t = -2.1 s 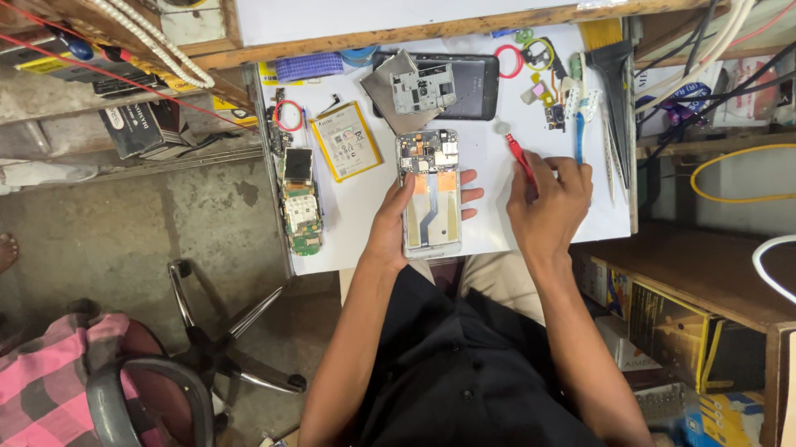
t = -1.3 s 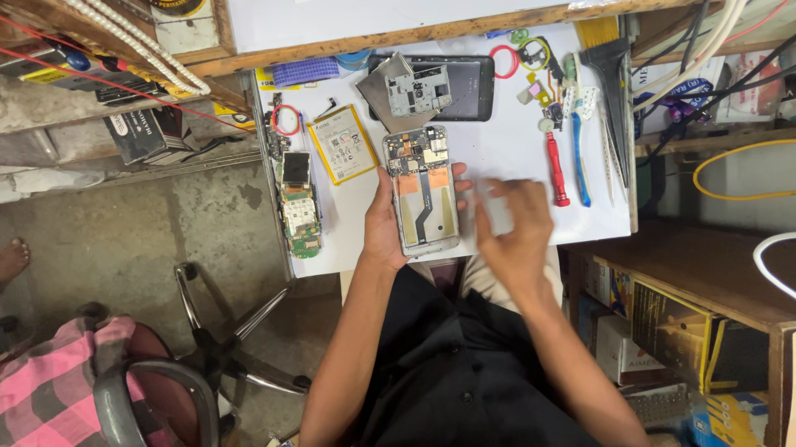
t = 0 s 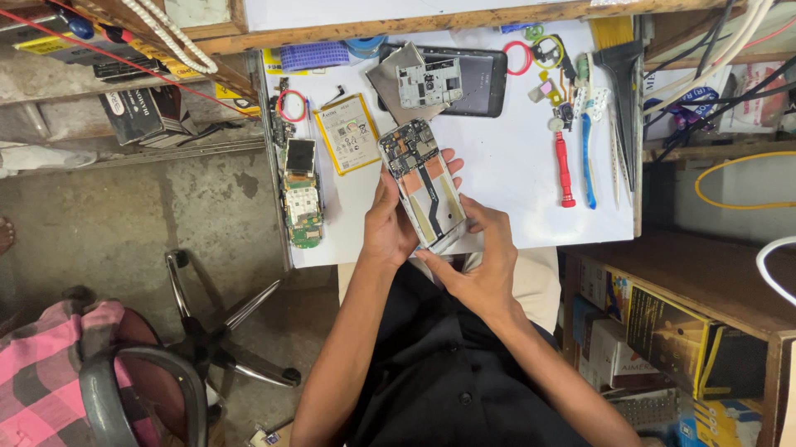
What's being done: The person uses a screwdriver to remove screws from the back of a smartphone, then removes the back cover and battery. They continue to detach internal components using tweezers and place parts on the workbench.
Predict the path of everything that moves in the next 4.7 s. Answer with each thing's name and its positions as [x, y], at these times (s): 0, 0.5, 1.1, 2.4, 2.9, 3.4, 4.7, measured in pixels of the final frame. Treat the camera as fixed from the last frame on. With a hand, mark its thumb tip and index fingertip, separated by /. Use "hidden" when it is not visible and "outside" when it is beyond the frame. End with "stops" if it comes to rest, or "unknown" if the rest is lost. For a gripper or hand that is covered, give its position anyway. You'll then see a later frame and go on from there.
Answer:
small gray speaker cover: [446, 240] [448, 243] [490, 214] [414, 83] [399, 77] stops
left hand: [384, 174]/[419, 139] [377, 168]/[426, 143] [366, 167]/[420, 138] [420, 175]/[441, 154] [418, 177]/[439, 158] [406, 180]/[416, 147] [476, 212]/[462, 163]
right hand: [421, 252]/[461, 204] [446, 246]/[457, 224] [524, 206]/[509, 207] [430, 96]/[435, 83] [425, 91]/[432, 65] [453, 215]/[472, 186] [495, 180]/[497, 159]

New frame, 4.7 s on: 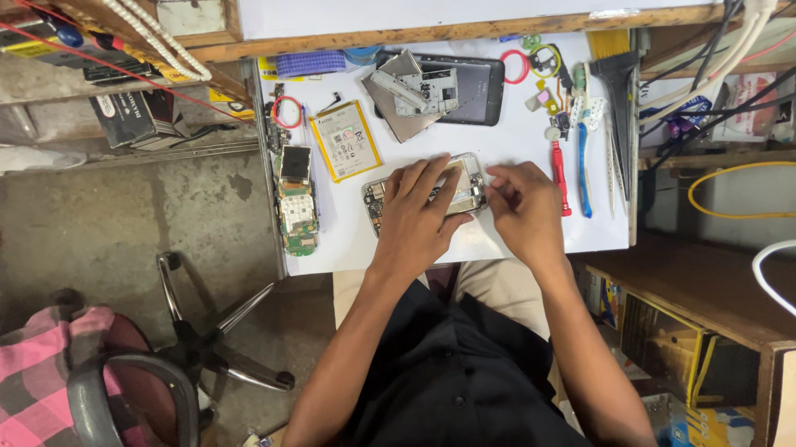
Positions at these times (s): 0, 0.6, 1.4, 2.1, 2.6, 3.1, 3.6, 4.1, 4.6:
left hand: [468, 222]/[454, 174] [464, 216]/[473, 179] [466, 214]/[468, 174] [465, 217]/[459, 183] [463, 217]/[454, 179] [453, 215]/[462, 184] [455, 216]/[462, 188] [467, 219]/[464, 191] [467, 218]/[466, 192]
right hand: [487, 190]/[489, 170] [477, 206]/[476, 185] [474, 200]/[477, 182] [488, 200]/[488, 180] [471, 199]/[474, 180] [458, 220]/[462, 196] [462, 222]/[466, 196] [506, 201]/[503, 185] [487, 216]/[478, 170]

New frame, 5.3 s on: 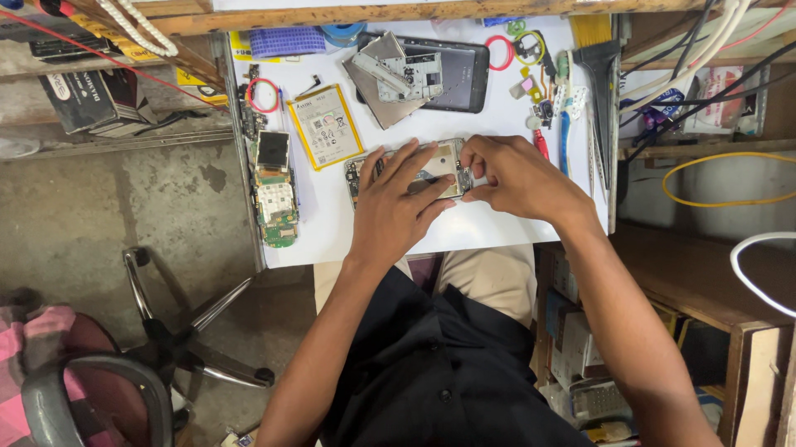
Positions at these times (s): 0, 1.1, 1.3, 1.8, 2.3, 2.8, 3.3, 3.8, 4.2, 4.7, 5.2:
metal tweezers: [592, 155] [592, 155] [592, 155] [592, 155] [592, 155] [592, 155] [592, 155] [594, 146] [619, 183] [573, 162] [505, 130]
left hand: [452, 206]/[451, 181] [452, 203]/[453, 180] [452, 204]/[453, 181] [453, 205]/[454, 182] [452, 205]/[453, 182] [452, 207]/[455, 184] [451, 206]/[454, 183] [451, 205]/[453, 184] [452, 206]/[453, 185] [451, 212]/[454, 191] [449, 218]/[451, 197]
right hand: [469, 201]/[466, 164] [468, 200]/[464, 160] [469, 201]/[465, 159] [471, 201]/[467, 161] [472, 201]/[465, 157] [472, 202]/[466, 162] [508, 166]/[521, 148] [585, 166]/[603, 167] [605, 183]/[614, 185] [566, 170]/[624, 121] [494, 138]/[546, 83]

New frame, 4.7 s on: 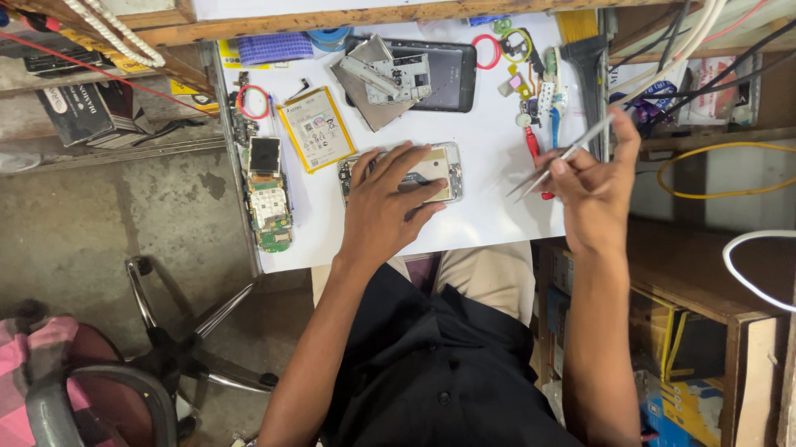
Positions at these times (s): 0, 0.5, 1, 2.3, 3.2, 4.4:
metal tweezers: [562, 155] [492, 125] [490, 122] [501, 124] [490, 121] [513, 152]
right hand: [555, 164]/[611, 113] [482, 134]/[531, 78] [479, 128]/[525, 73] [486, 132]/[501, 114] [479, 129]/[489, 107] [500, 153]/[516, 140]

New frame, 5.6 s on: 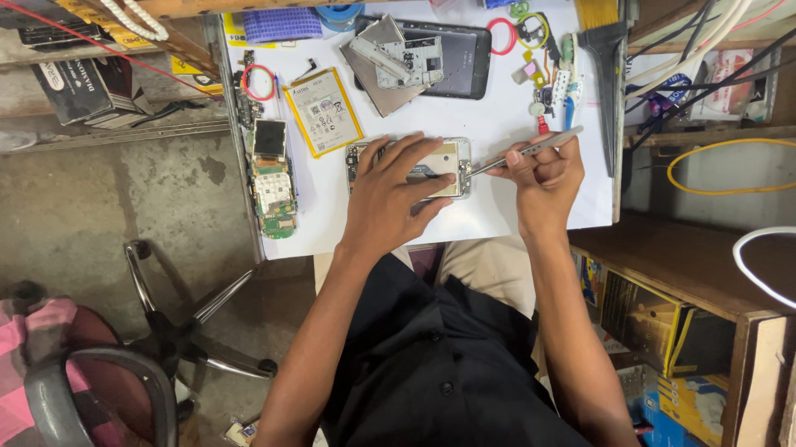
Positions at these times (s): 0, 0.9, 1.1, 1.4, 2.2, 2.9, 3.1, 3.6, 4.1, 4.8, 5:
metal tweezers: [527, 150] [530, 156] [531, 156] [530, 155] [534, 164] [534, 160] [533, 166] stops
left hand: [449, 204]/[451, 183] [449, 203]/[451, 184] [448, 204]/[450, 183] [449, 204]/[451, 183] [449, 202]/[451, 183] [449, 202]/[450, 181] [451, 203]/[452, 180] [452, 203]/[452, 179] [451, 204]/[452, 179] [467, 193]/[464, 160] [468, 193]/[464, 162]
right hand: [511, 150]/[533, 141] [515, 152]/[535, 147] [517, 153]/[536, 148] [516, 151]/[535, 148] [518, 159]/[540, 152] [523, 153]/[543, 148] [515, 163]/[540, 156] stops

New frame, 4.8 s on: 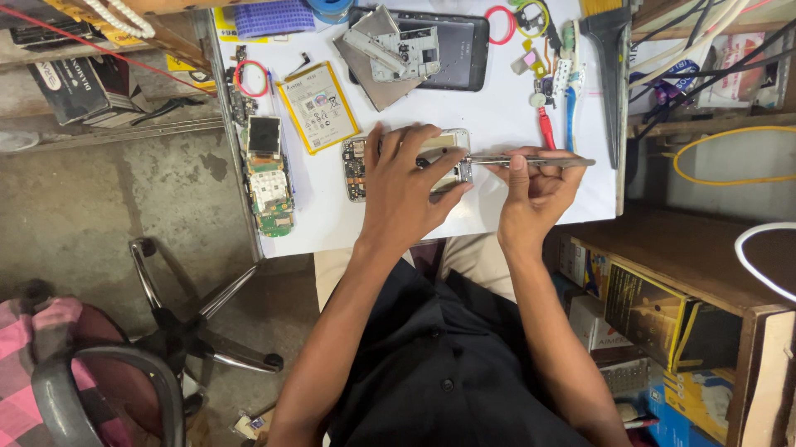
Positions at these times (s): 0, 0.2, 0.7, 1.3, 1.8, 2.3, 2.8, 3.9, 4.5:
left hand: [465, 187]/[460, 154] [465, 187]/[461, 156] [463, 186]/[459, 152] [463, 186]/[459, 153] [464, 185]/[460, 153] [463, 186]/[459, 155] [464, 187]/[461, 155] [470, 192]/[462, 152] [455, 206]/[450, 148]
right hand: [518, 157]/[543, 151] [518, 155]/[541, 151] [519, 145]/[539, 142] [518, 151]/[543, 149] [513, 154]/[541, 152] [515, 138]/[541, 131] [510, 158]/[538, 156] [522, 152]/[544, 143] [527, 149]/[549, 145]

